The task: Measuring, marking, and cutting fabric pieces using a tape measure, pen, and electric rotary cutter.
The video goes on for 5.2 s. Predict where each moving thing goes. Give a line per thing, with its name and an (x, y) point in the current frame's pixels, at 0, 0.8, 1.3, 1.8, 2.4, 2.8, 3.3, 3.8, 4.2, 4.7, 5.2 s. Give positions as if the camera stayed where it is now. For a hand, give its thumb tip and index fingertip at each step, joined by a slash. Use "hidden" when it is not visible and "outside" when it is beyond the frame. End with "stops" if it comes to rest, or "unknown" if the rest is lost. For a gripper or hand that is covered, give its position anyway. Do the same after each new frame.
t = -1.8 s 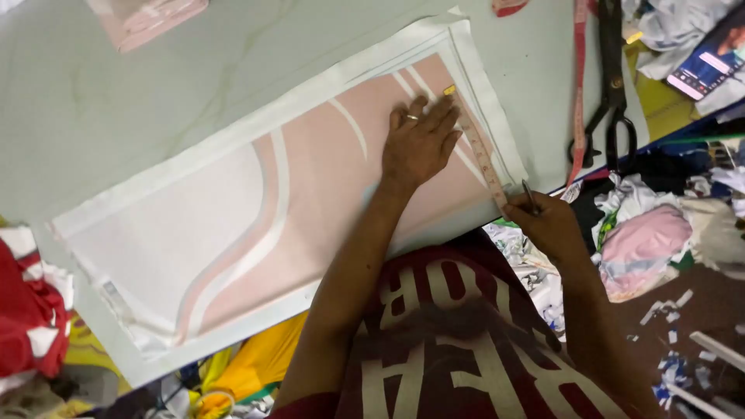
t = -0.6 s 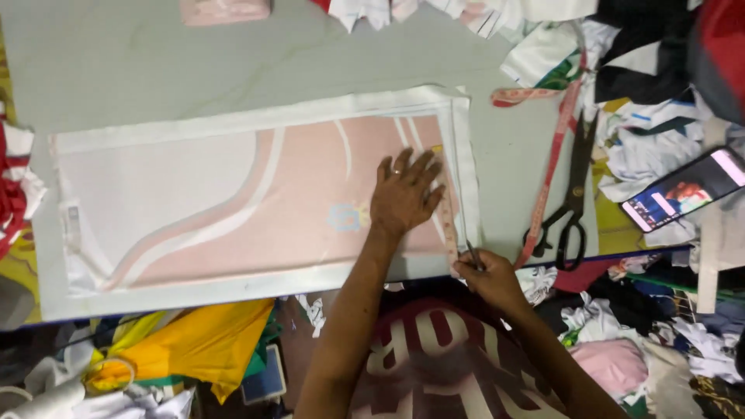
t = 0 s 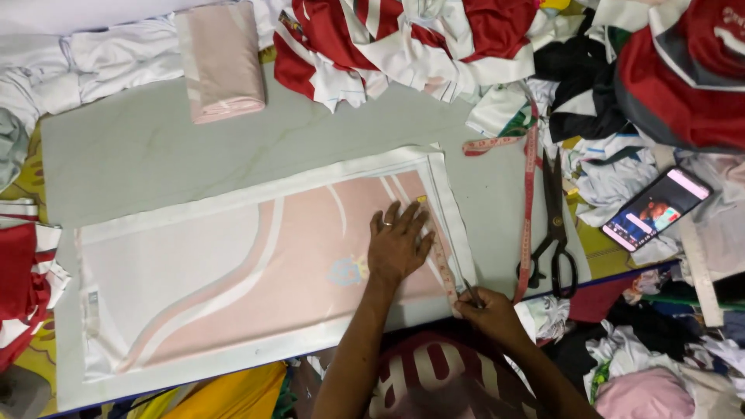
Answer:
black and clear pen: (473, 293) (477, 292) (479, 292) (478, 290) (495, 247) (459, 201) (450, 196) (446, 196) (446, 196) (453, 196) (487, 233)
right hand: (458, 306)/(459, 307) (460, 304)/(462, 302) (461, 303)/(462, 302) (460, 300)/(463, 298) (496, 263)/(499, 228) (447, 201)/(437, 180) (431, 191)/(428, 190) (428, 191)/(425, 188) (428, 191)/(423, 188) (438, 190)/(434, 187) (478, 221)/(476, 209)

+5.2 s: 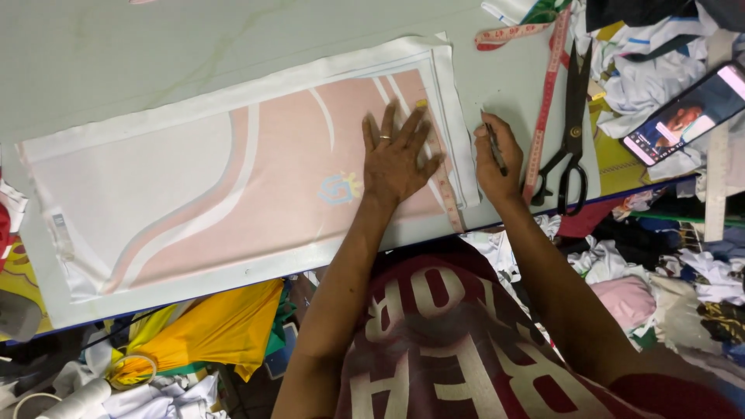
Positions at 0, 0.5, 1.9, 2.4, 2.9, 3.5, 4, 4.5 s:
pink tape measure: (447, 196) (449, 225) stops
black and clear pen: (495, 145) (493, 146) (499, 164) (499, 169) (503, 173) (487, 180) stops
left hand: (441, 157)/(429, 125) (438, 204)/(447, 194) stops
right hand: (487, 130)/(485, 116) (485, 129)/(482, 115) (486, 149)/(480, 142) (480, 157)/(479, 147) (471, 163)/(471, 160) (460, 175)/(459, 173) stops

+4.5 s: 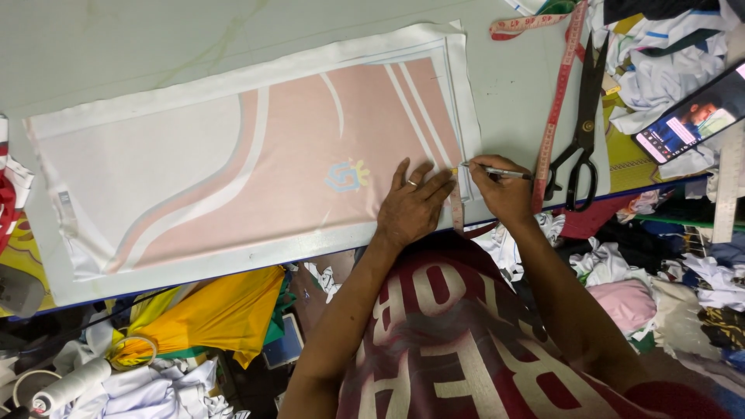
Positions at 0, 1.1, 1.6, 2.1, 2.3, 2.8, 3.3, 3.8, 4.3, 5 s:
pink tape measure: (458, 212) (457, 220) (455, 220) (454, 220) (456, 218) (447, 222) (415, 210) (414, 209) (415, 207) (382, 157)
black and clear pen: (498, 171) (495, 131) (470, 84) (474, 81) (525, 90) outside outside outside outside (417, 204)
left hand: (443, 194)/(454, 183) (459, 204)/(455, 179) (456, 204)/(453, 180) (456, 206)/(457, 186) (450, 215)/(459, 204) (429, 208)/(436, 208) (382, 195)/(384, 195) (383, 193)/(386, 193) (383, 193)/(388, 191) (352, 122)/(353, 99)
right hand: (472, 165)/(469, 161) (467, 123)/(466, 117) (446, 80)/(441, 77) (448, 75)/(445, 69) (501, 78)/(494, 79) outside (725, 131)/(723, 130) (693, 140)/(705, 137) (713, 144)/(718, 162) (402, 209)/(406, 197)

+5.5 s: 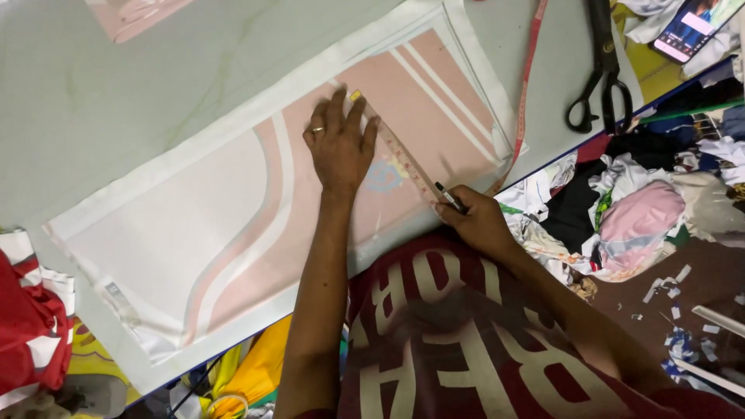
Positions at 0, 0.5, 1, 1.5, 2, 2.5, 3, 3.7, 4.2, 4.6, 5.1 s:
black and clear pen: (451, 198) (445, 202) (444, 200) (444, 196) (443, 195) (445, 192) (448, 187) (377, 76) (374, 77) (373, 75) (454, 114)
left hand: (373, 118)/(361, 101) (379, 119)/(362, 101) (375, 120)/(362, 102) (378, 121)/(361, 101) (379, 123)/(357, 99) (378, 121)/(355, 98) (378, 122)/(355, 99) (376, 118)/(351, 94) stops
right hand: (443, 208)/(443, 202) (438, 216)/(438, 214) (437, 217)/(436, 213) (438, 215)/(436, 209) (439, 213)/(435, 208) (433, 213)/(432, 208) (439, 200)/(438, 206) (339, 77)/(343, 71) (337, 80)/(340, 75) (338, 75)/(339, 70) (434, 112)/(427, 101)

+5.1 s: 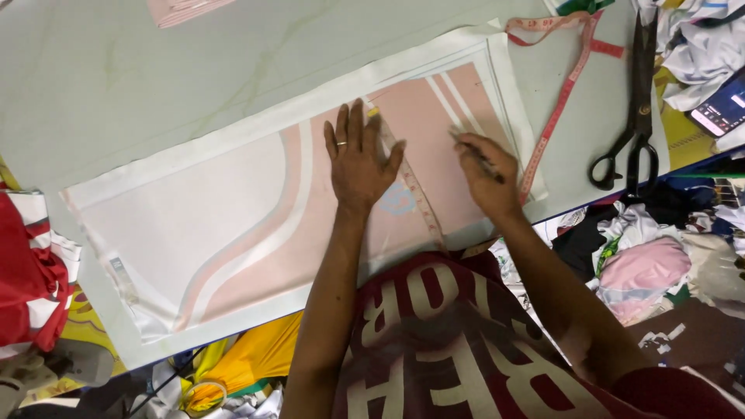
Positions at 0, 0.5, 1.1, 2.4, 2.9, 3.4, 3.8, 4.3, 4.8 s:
pink tape measure: (416, 190) (421, 208) (422, 211) (424, 211) (426, 211) (423, 207) stops
black and clear pen: (478, 156) (405, 139) (391, 130) (390, 135) (410, 146) (443, 141) (467, 131) (501, 115) (496, 120)
left hand: (401, 141)/(378, 115) (381, 144)/(361, 112) (378, 141)/(355, 114) (370, 136)/(355, 113) (370, 140)/(358, 111) stops
right hand: (458, 151)/(454, 139) (395, 138)/(392, 128) (380, 130)/(372, 119) (385, 137)/(373, 118) (402, 147)/(394, 131) (432, 140)/(425, 127) (454, 129)/(451, 116) (494, 112)/(488, 99) (484, 115)/(482, 103)

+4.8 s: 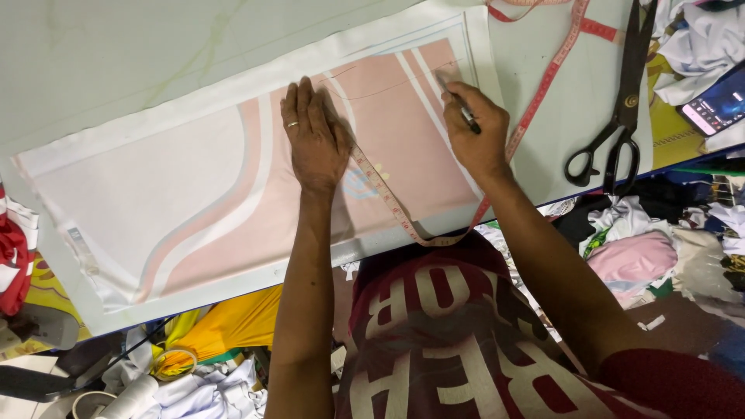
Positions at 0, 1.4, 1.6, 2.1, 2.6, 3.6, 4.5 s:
pink tape measure: (383, 191) (362, 158) (363, 158) (365, 160) (375, 149) (419, 84) (556, 34)
black and clear pen: (461, 106) (390, 180) (395, 179) (399, 179) (415, 167) (495, 61) (637, 51)
left hand: (329, 123)/(318, 88) (334, 129)/(323, 111) (342, 132)/(327, 111) (350, 130)/(333, 109) (336, 132)/(335, 104) (327, 132)/(331, 99) (312, 126)/(308, 87)
right hand: (449, 100)/(447, 86) (386, 190)/(374, 174) (390, 188)/(377, 178) (389, 190)/(382, 178) (409, 178)/(397, 164) (477, 65)/(475, 46) (611, 30)/(625, 23)

